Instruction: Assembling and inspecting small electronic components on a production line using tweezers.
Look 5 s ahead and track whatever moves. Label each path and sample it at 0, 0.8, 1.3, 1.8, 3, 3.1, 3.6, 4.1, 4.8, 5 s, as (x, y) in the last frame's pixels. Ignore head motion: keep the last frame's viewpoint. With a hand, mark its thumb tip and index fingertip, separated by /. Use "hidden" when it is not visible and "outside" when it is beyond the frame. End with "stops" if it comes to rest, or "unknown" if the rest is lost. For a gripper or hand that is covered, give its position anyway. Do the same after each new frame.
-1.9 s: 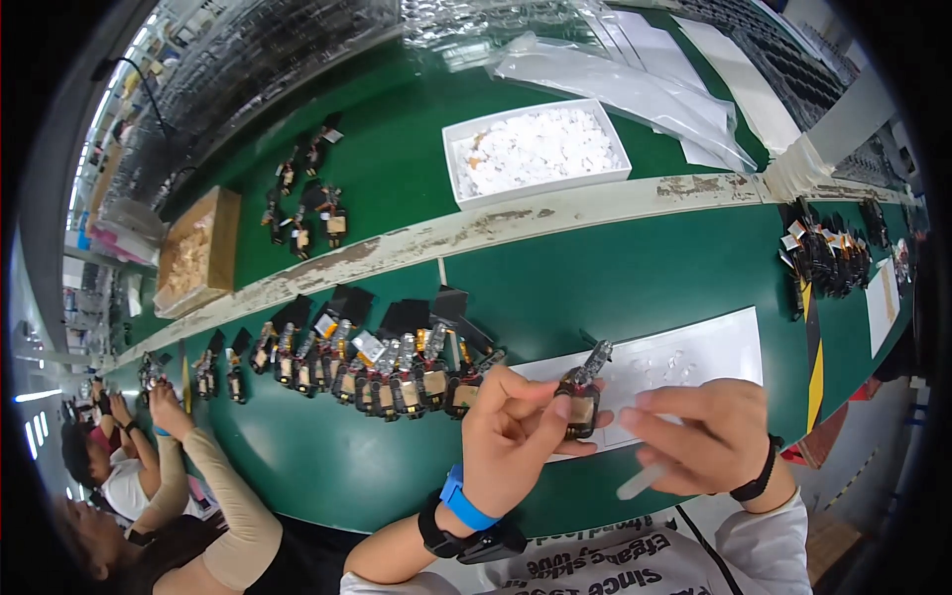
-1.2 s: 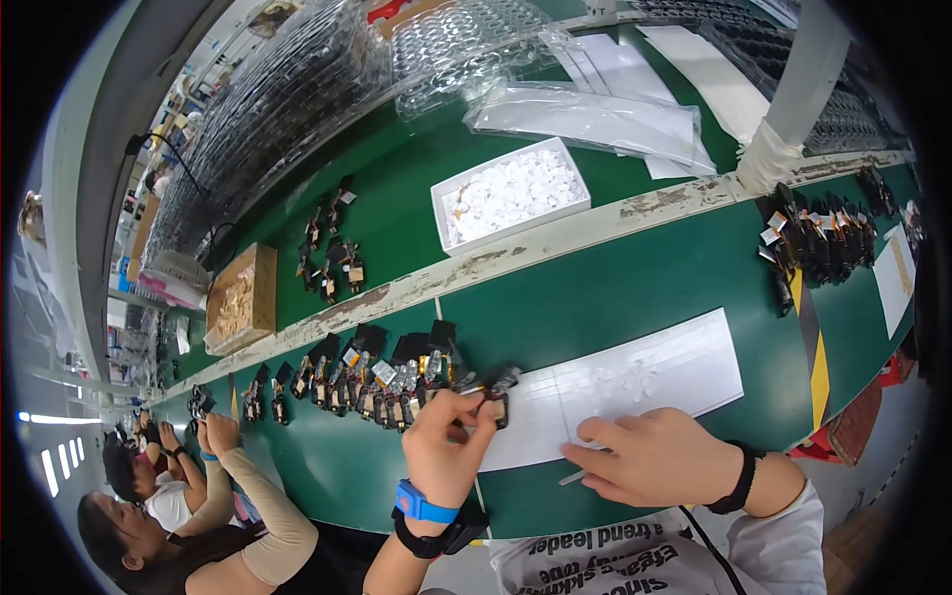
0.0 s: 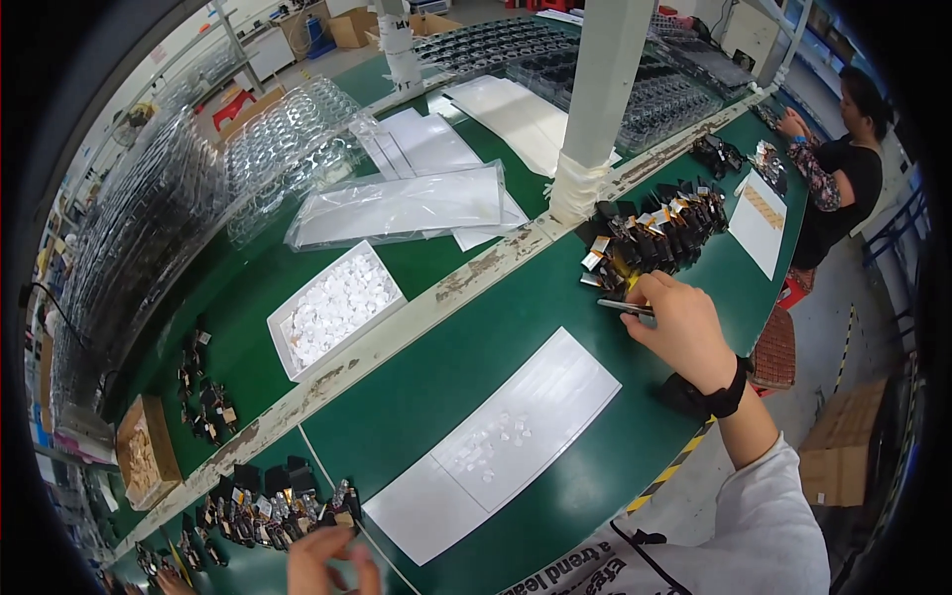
metal tweezers: (625, 306) (500, 513) (478, 430) (485, 422) (480, 453) (476, 469) (484, 481) (477, 480) (489, 475) (492, 474)
black electronic module with tan pad: hidden (455, 467) (398, 485) (396, 481) (409, 480) (415, 483) (426, 493) (427, 492) (437, 494) (442, 493)
left hand: (363, 544)/(355, 529) (436, 466)/(427, 416) (382, 486)/(381, 458) (418, 493)/(373, 462) (426, 500)/(389, 457) (426, 505)/(394, 460) (434, 516)/(407, 478) (435, 515)/(408, 478) (445, 518)/(421, 480) (449, 518)/(425, 482)
right hand: (633, 320)/(643, 301) (515, 496)/(501, 486) (471, 439)/(480, 437) (473, 424)/(494, 417) (484, 440)/(501, 426) (479, 465)/(495, 445) (485, 490)/(486, 467) (480, 487)/(486, 466) (488, 485)/(498, 462) (489, 484)/(500, 463)

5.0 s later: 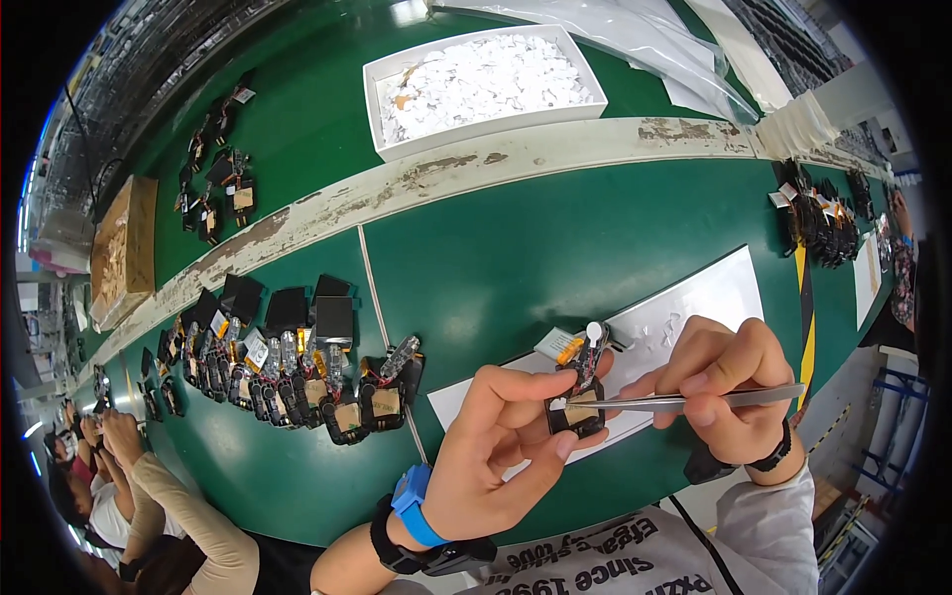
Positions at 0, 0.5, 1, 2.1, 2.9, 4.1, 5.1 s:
metal tweezers: (684, 402) (693, 401) (679, 428) (618, 441) (698, 390) (672, 441) (656, 437)
black electronic module with tan pad: (579, 403) (582, 410) (575, 416) (556, 389) (543, 395) (568, 423) (556, 411)
left hand: (566, 441)/(567, 380) (570, 443)/(578, 383) (562, 434)/(570, 388) (538, 394)/(530, 356) (522, 401)/(514, 378) (554, 444)/(542, 395) (545, 427)/(531, 382)
right hand: (674, 415)/(704, 391) (687, 423)/(700, 389) (669, 467)/(683, 420) (604, 471)/(630, 457) (734, 372)/(706, 356) (656, 454)/(669, 428) (622, 456)/(650, 420)

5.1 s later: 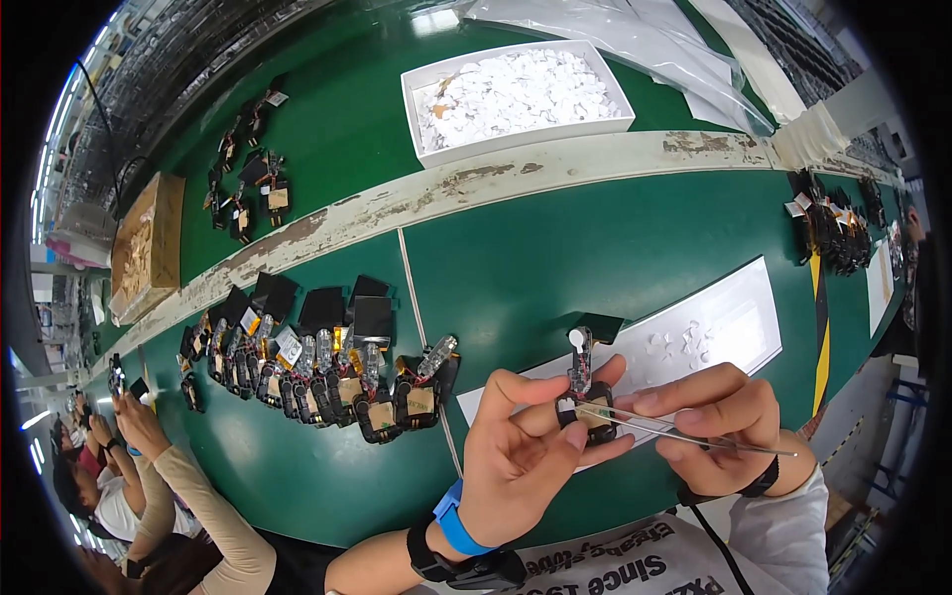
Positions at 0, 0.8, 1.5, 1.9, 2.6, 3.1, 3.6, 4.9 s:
metal tweezers: (681, 433) (683, 431) (683, 432) (683, 432) (686, 432) (678, 458) (681, 439) (670, 437)
right hand: (649, 453)/(677, 415) (663, 445)/(686, 415) (664, 446)/(687, 415) (665, 447)/(689, 416) (660, 456)/(682, 421) (653, 471)/(687, 446) (662, 455)/(691, 430) (645, 451)/(668, 427)

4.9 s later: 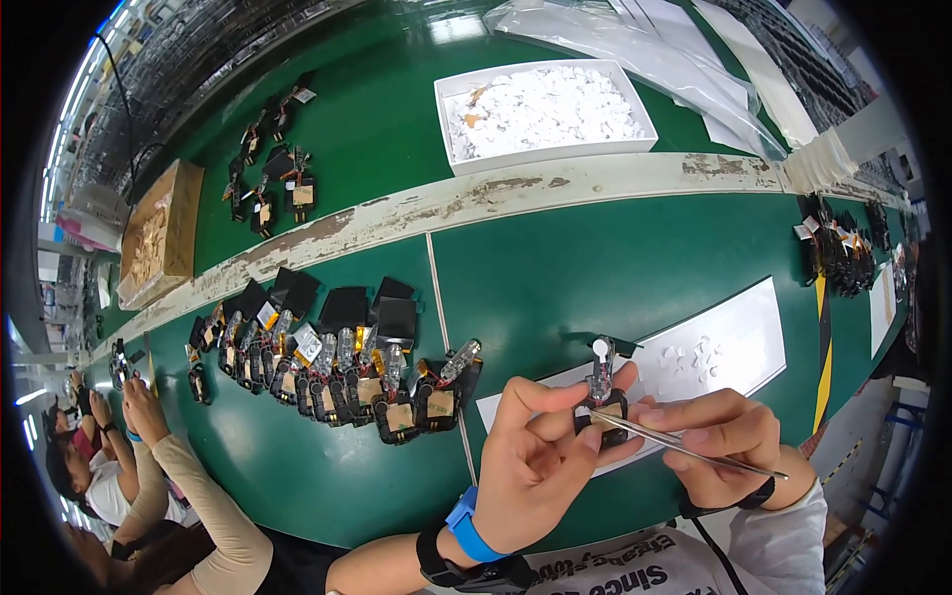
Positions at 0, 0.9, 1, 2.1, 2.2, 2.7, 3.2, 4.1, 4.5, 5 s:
metal tweezers: (684, 445) (755, 364) (760, 362) (760, 365) (742, 363) (765, 399) (778, 375) (698, 452) (670, 491) (665, 494)
black electronic module with tan pad: (602, 415) (606, 433) (606, 433) (601, 425) (600, 423) (596, 421) (606, 426) (612, 451) (609, 453) (619, 447)
left hand: (597, 430)/(586, 391) (598, 435)/(583, 406) (597, 435)/(584, 407) (593, 421)/(586, 395) (591, 422)/(585, 396) (590, 419)/(583, 393) (603, 426)/(590, 402) (621, 457)/(633, 428) (625, 459)/(635, 436) (631, 466)/(634, 450)
right hand: (658, 459)/(684, 434) (736, 375)/(738, 353) (735, 376)/(739, 354) (726, 373)/(734, 359) (724, 375)/(735, 363) (723, 402)/(734, 390) (759, 383)/(745, 396) (662, 456)/(669, 435) (648, 459)/(657, 434) (663, 444)/(671, 440)

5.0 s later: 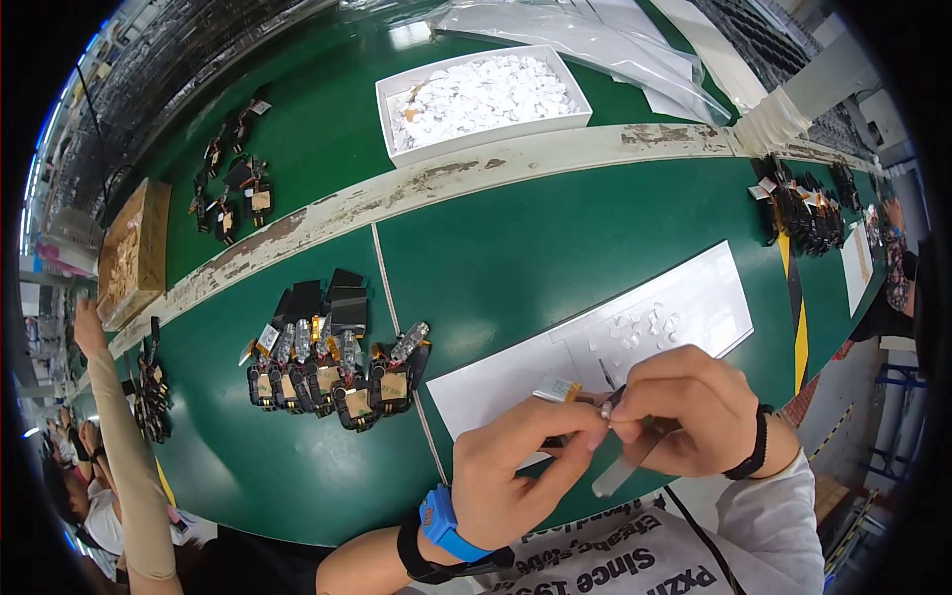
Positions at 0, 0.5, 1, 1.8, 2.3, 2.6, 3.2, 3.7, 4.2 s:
metal tweezers: (628, 461) (662, 321) (651, 369) (628, 451) (597, 458) (587, 462) (594, 470) (605, 397) (608, 386)
black electronic module with tan pad: (573, 416) (552, 408) (575, 428) (582, 411) (585, 405) (583, 405) (581, 410) (581, 418) (583, 421)
left hand: (590, 436)/(590, 418) (567, 407)/(568, 387) (588, 433)/(598, 407) (580, 426)/(578, 365) (579, 438)/(574, 375) (574, 442)/(571, 384) (571, 443)/(558, 371) (566, 436)/(543, 348) (577, 449)/(562, 373)
right hand: (622, 411)/(624, 403) (662, 337)/(664, 330) (629, 417)/(609, 382) (621, 419)/(611, 407) (622, 418)/(610, 397) (617, 422)/(610, 401) (611, 419)/(609, 403) (603, 410)/(581, 382) (595, 416)/(580, 386)

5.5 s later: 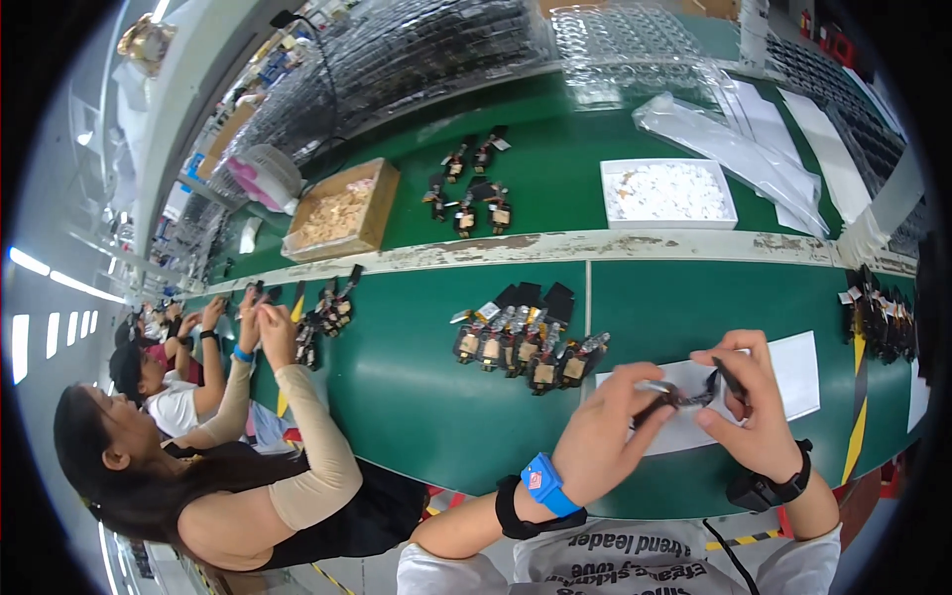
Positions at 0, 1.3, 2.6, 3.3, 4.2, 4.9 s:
metal tweezers: (732, 381) (850, 321) (738, 344) (721, 329) (763, 360) (739, 388)
black electronic module with tan pad: (662, 402) (470, 332) (497, 338) stops
black electronic module with tan pad: hidden hidden (658, 357) (658, 356) (671, 370) (679, 382)
left hand: (667, 408)/(653, 370) (465, 327)/(444, 331) (655, 384)/(664, 334) (654, 378)/(662, 338) (665, 390)/(670, 340) (673, 409)/(682, 348)
right hand: (708, 416)/(707, 371) (841, 348)/(855, 342) (732, 350)/(724, 352) (713, 338)/(710, 342) (765, 346)/(767, 352) (735, 388)/(744, 376)

